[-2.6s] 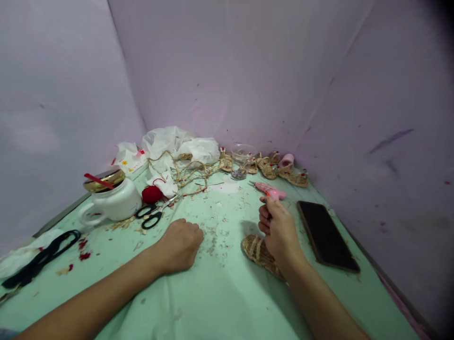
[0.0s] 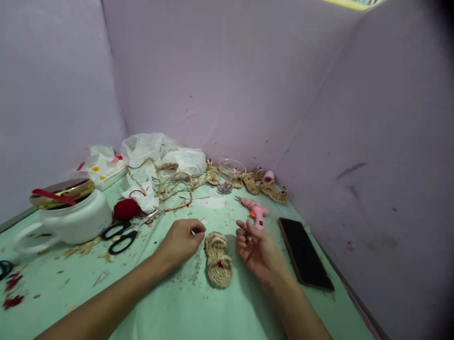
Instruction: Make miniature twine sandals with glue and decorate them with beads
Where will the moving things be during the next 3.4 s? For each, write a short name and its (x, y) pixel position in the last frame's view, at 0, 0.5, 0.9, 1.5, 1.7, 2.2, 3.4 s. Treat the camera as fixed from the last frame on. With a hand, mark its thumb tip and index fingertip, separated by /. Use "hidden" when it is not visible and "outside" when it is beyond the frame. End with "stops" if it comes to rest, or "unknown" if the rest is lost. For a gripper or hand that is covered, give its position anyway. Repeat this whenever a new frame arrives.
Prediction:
small red and white beads: hidden (242, 232) (246, 237) (246, 224) (244, 227) (237, 229) (232, 227)
left hand: (203, 235)/(206, 237) (204, 230)/(204, 234) (203, 233)/(204, 237) (205, 234)/(205, 242) (205, 234)/(205, 240) (205, 236)/(206, 242) (231, 224)/(233, 228)
right hand: (240, 223)/(238, 226) (243, 227)/(237, 216) (244, 222)/(244, 222) (254, 216)/(248, 220) (254, 217)/(249, 220) (253, 218)/(247, 224) (236, 227)/(234, 227)

